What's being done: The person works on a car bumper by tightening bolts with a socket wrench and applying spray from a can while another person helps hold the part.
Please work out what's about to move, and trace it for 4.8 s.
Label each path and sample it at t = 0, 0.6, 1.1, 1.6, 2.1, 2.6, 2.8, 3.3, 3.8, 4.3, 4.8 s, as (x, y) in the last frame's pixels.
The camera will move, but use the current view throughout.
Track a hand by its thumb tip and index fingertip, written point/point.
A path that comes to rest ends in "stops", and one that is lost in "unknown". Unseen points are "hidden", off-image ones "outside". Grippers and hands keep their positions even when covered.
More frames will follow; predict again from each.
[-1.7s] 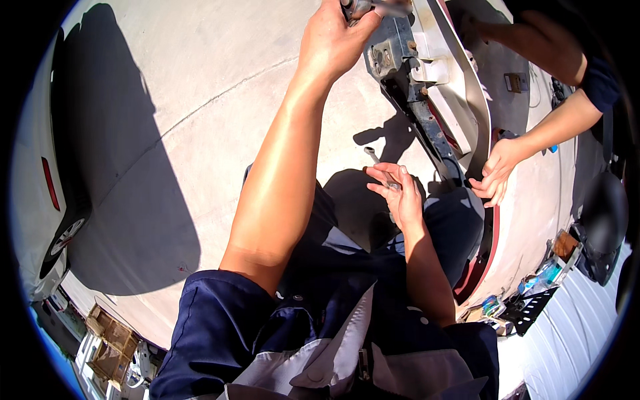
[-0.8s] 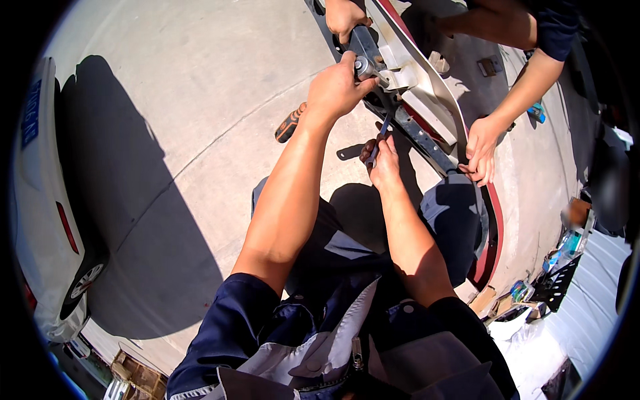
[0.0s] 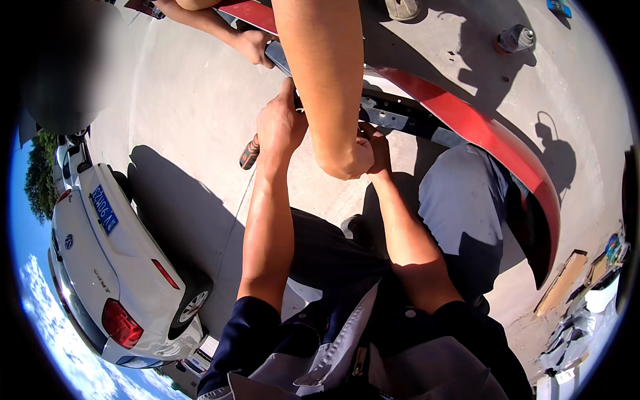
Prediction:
ratchet socket wrench with orange-black grip: (272, 122) (282, 87) (286, 90) (294, 88) (260, 161) (289, 90) (294, 86) (277, 97) (275, 83) (273, 100) (252, 108)
small silver combination wrench: (355, 127) (347, 128) (357, 142) (357, 144) (341, 163) hidden hidden hidden hidden hidden hidden
red car bumper with metal bracket: (430, 102) (430, 102) (430, 102) (430, 102) (430, 102) (445, 135) (447, 129) (454, 129) (460, 128) stops
left hand: (314, 103)/(299, 89) (306, 92)/(289, 71) (311, 91)/(301, 75) (311, 88)/(302, 82) (297, 111)/(290, 85) (313, 84)/(298, 85) (321, 91)/(306, 73) (328, 91)/(318, 57) (325, 92)/(320, 62) (332, 92)/(314, 64) (251, 124)/(243, 115)
right hand: (354, 132)/(352, 128) (345, 132)/(349, 132) (346, 138)/(347, 137) (358, 137)/(348, 133) (341, 165)/(345, 160) (392, 114)/(384, 113) (400, 111)/(392, 109) (414, 105)/(406, 102) (411, 100)/(404, 95) (405, 93)/(397, 86) (399, 98)/(391, 90)

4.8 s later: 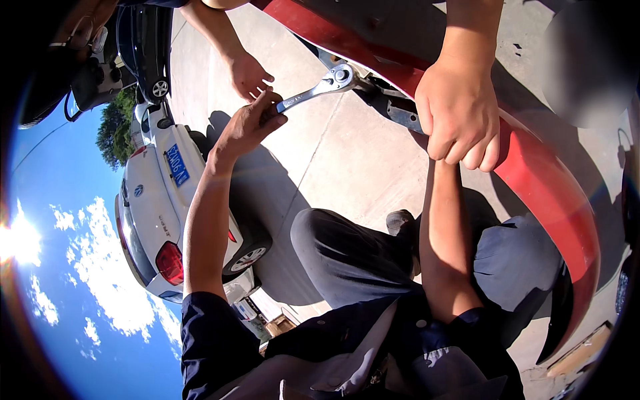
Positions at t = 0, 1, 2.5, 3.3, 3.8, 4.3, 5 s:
ratchet socket wrench with orange-black grip: (286, 104) (287, 123) (296, 128) (309, 142) (283, 99) (354, 160) (320, 150)
red car bumper with metal bracket: (505, 140) (421, 94) (424, 93) (424, 88) (463, 114) (453, 108) (434, 102)
left hand: (284, 119)/(279, 111) (300, 128)/(279, 142) (299, 143)/(286, 137) (320, 160)/(301, 157) (278, 113)/(273, 104) (371, 196)/(350, 183) (327, 173)/(313, 167)
right hand: (447, 96)/(438, 85) (428, 98)/(414, 86) (424, 100)/(415, 90) (423, 97)/(412, 85) (429, 99)/(419, 89) (417, 99)/(411, 91) (423, 104)/(409, 92)

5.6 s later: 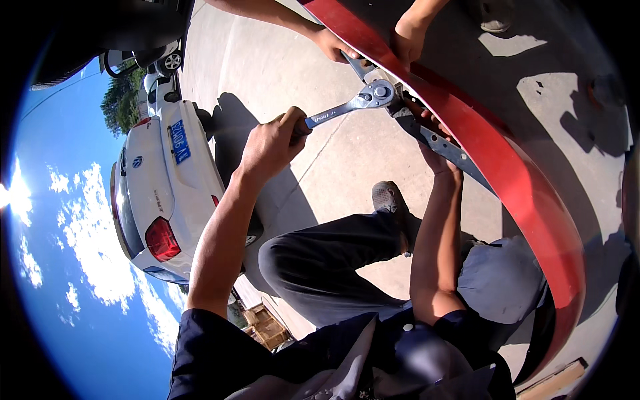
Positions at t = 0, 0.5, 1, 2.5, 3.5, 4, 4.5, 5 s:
ratchet socket wrench with orange-black grip: (314, 121) (326, 139) (372, 170) (350, 161) (361, 180) (304, 108) (403, 175) (317, 125)
red car bumper with metal bracket: (470, 130) (467, 139) (463, 139) (471, 143) (461, 143) (467, 148) (472, 149) (473, 146)
left hand: (306, 135)/(302, 123) (324, 157)/(318, 143) (387, 207)/(374, 194) (359, 183)/(349, 176) (382, 189)/(374, 191) (313, 126)/(301, 121) (406, 193)/(406, 198) (323, 147)/(311, 141)
right hand: (448, 126)/(437, 110) (447, 127)/(436, 115) (444, 123)/(434, 112) (450, 121)/(439, 109) (428, 125)/(430, 115) (446, 122)/(434, 111) (438, 120)/(430, 108) (449, 123)/(439, 113)

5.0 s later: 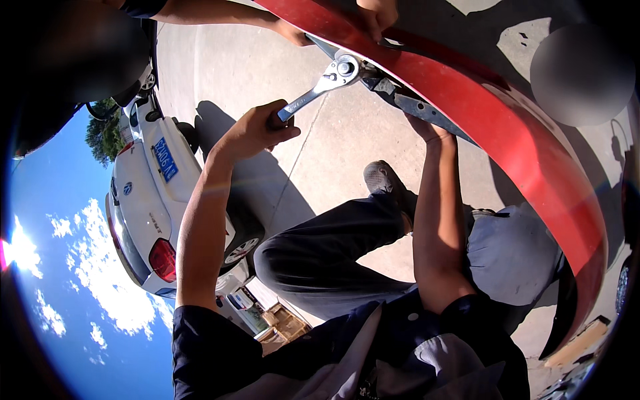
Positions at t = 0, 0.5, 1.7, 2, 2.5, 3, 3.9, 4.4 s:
ratchet socket wrench with orange-black grip: (289, 110) (365, 154) (292, 127) (415, 146) (297, 117) (399, 150) (377, 151) (299, 110)
left hand: (299, 132)/(286, 129) (376, 173)/(373, 177) (310, 134)/(292, 137) (410, 150)/(422, 160) (313, 126)/(301, 137) (403, 150)/(418, 168) (370, 147)/(386, 172) (311, 117)/(296, 136)
right hand: (434, 84)/(422, 75) (435, 87)/(424, 76) (420, 94)/(413, 83) (428, 90)/(415, 80) (436, 88)/(422, 76) (440, 90)/(426, 78) (436, 96)/(423, 81) (430, 91)/(420, 81)

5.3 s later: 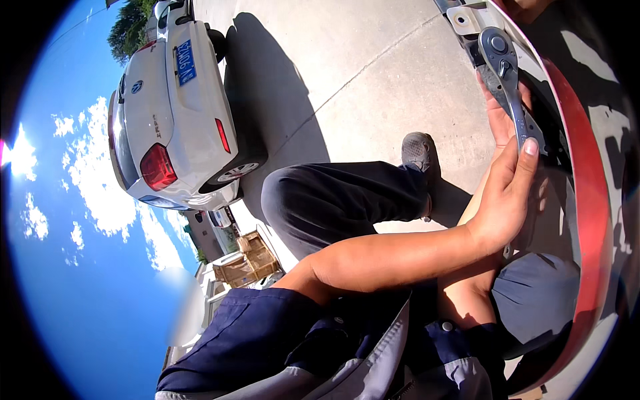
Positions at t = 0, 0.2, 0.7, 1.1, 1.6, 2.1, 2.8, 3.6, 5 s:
ratchet socket wrench with orange-black grip: (521, 130) (451, 109) (511, 139) (415, 54) (423, 70) (488, 131) (451, 109) (489, 134) (473, 139)
red car bumper with metal bracket: (565, 115) (573, 112) (566, 123) (554, 131) (546, 132) (553, 137) (549, 137) (544, 134) (526, 150)
left hand: (537, 147)/(543, 173) (468, 109)/(453, 131) (525, 147)/(526, 173) (440, 68)/(415, 73) (437, 84)/(410, 93) (491, 127)/(478, 158) (464, 104)/(446, 130) (491, 122)/(486, 151) (489, 117)/(483, 141)
right hand: (524, 82)/(516, 63) (542, 95)/(535, 81) (533, 94)/(525, 80) (541, 107)/(532, 84) (532, 109)/(521, 88) (532, 102)/(523, 83) (541, 104)/(527, 80) (502, 97)/(506, 87) (517, 105)/(508, 87)

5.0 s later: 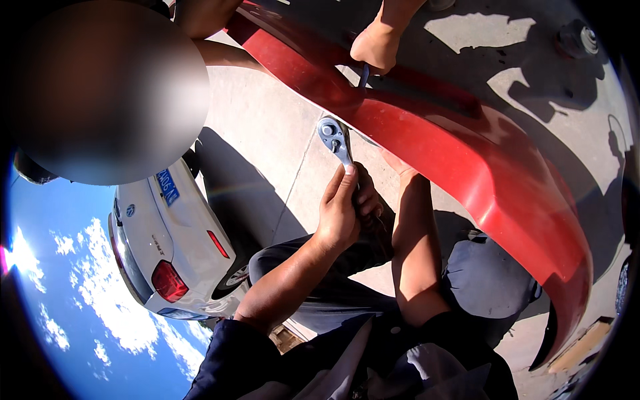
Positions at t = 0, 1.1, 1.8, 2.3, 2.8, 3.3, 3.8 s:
ratchet socket wrench with orange-black grip: (354, 182) (277, 123) (273, 106) (301, 146) (338, 181) (306, 138) (279, 106)
red car bumper with metal bracket: (440, 148) (440, 126) (445, 129) (445, 131) (446, 138) (445, 138) (448, 148)
left hand: (357, 159)/(364, 178) (323, 134)/(310, 108) (322, 133)/(318, 101) (334, 134)/(325, 117) (350, 143)/(346, 148) (337, 138)/(325, 113) (316, 129)/(321, 98)
right hand: (411, 120)/(398, 110) (397, 110)/(388, 97) (396, 112)/(385, 100) (406, 111)/(389, 102) (406, 111)/(386, 102) (412, 112)/(388, 99) (410, 110)/(392, 97)

